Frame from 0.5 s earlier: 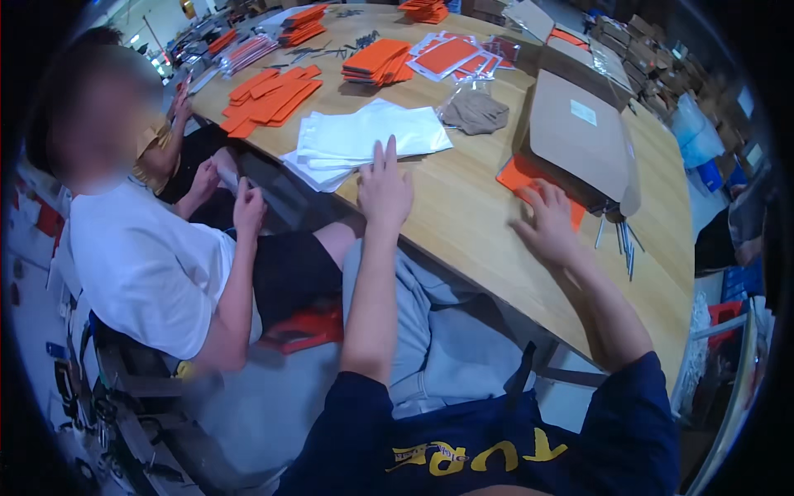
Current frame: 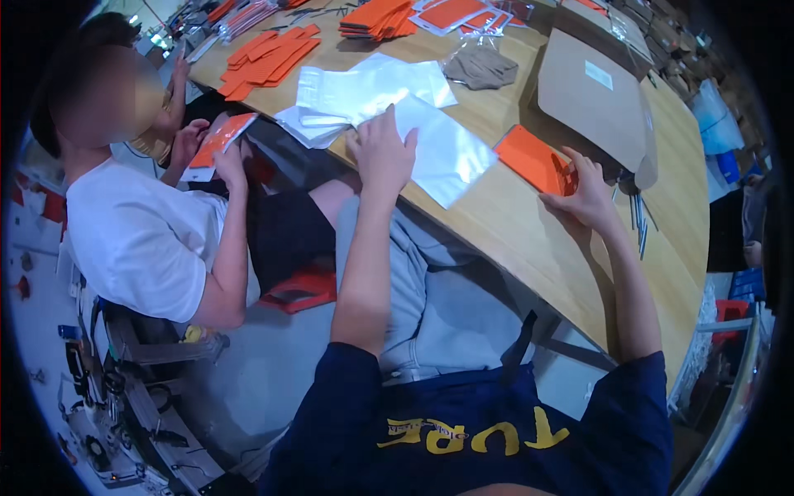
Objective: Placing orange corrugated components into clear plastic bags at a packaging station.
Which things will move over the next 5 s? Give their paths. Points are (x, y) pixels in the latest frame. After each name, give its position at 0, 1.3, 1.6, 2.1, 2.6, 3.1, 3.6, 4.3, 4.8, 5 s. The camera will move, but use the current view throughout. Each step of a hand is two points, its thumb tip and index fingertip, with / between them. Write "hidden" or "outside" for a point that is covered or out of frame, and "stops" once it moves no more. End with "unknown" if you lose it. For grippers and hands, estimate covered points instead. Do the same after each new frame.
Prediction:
orange corrugated component: (536, 161) (564, 181) (553, 194) (565, 193) (572, 194) (583, 186) (615, 180) (601, 188) (617, 183) (623, 182)
clear plastic bag with white back: (432, 149) (460, 169) (460, 168) (464, 184) (461, 133) (490, 164) (527, 190) (520, 181) (522, 208) (535, 215)
clear plastic bag with white back: hidden (379, 118) (387, 126) (406, 158) stops
left hand: (403, 127)/(388, 110) (428, 134)/(428, 125) (445, 140)/(455, 123) (456, 148)/(461, 138) (390, 97)/(392, 90) (452, 132)/(450, 135) (518, 168)/(505, 169) (504, 165)/(502, 160) (506, 178)/(513, 177) (513, 191)/(519, 189)
right hand: (541, 197)/(560, 150) (586, 213)/(597, 188) (583, 212)/(588, 192) (600, 199)/(600, 185) (599, 204)/(597, 191) (624, 198)/(618, 185) (667, 215)/(658, 192) (640, 163)/(634, 139) unknown

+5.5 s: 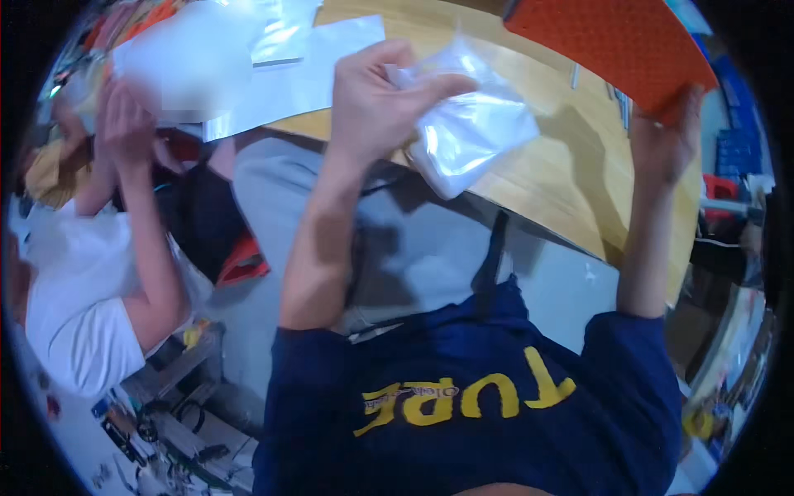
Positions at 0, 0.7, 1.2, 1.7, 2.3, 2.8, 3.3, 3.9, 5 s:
orange corrugated component: (617, 43) (616, 83) (588, 136) (575, 162) (529, 173) (517, 194) (498, 187) (502, 205) outside
clear plastic bag with white back: (465, 122) (468, 164) (485, 212) (509, 232) (517, 196) (518, 181) (502, 173) (502, 196) outside
clear plastic bag with white back: (298, 77) (298, 77) (298, 77) (298, 77) (298, 77) (298, 77) (298, 77) (298, 77) (394, 92)
left hand: (465, 93)/(445, 83) (486, 129)/(468, 107) (523, 173)/(514, 159) (560, 170)/(540, 179) (564, 154)/(542, 152) (531, 114)/(520, 108) (493, 105)/(474, 65) (520, 141)/(521, 99) (406, 112)/(395, 82)
right hand: (696, 103)/(691, 78) (712, 98)/(698, 65) (657, 85)/(648, 61) (643, 87)/(639, 72) (560, 114)/(555, 92) (538, 160)/(534, 128) (549, 141)/(546, 134) (544, 149)/(553, 161) (461, 77)/(455, 55)

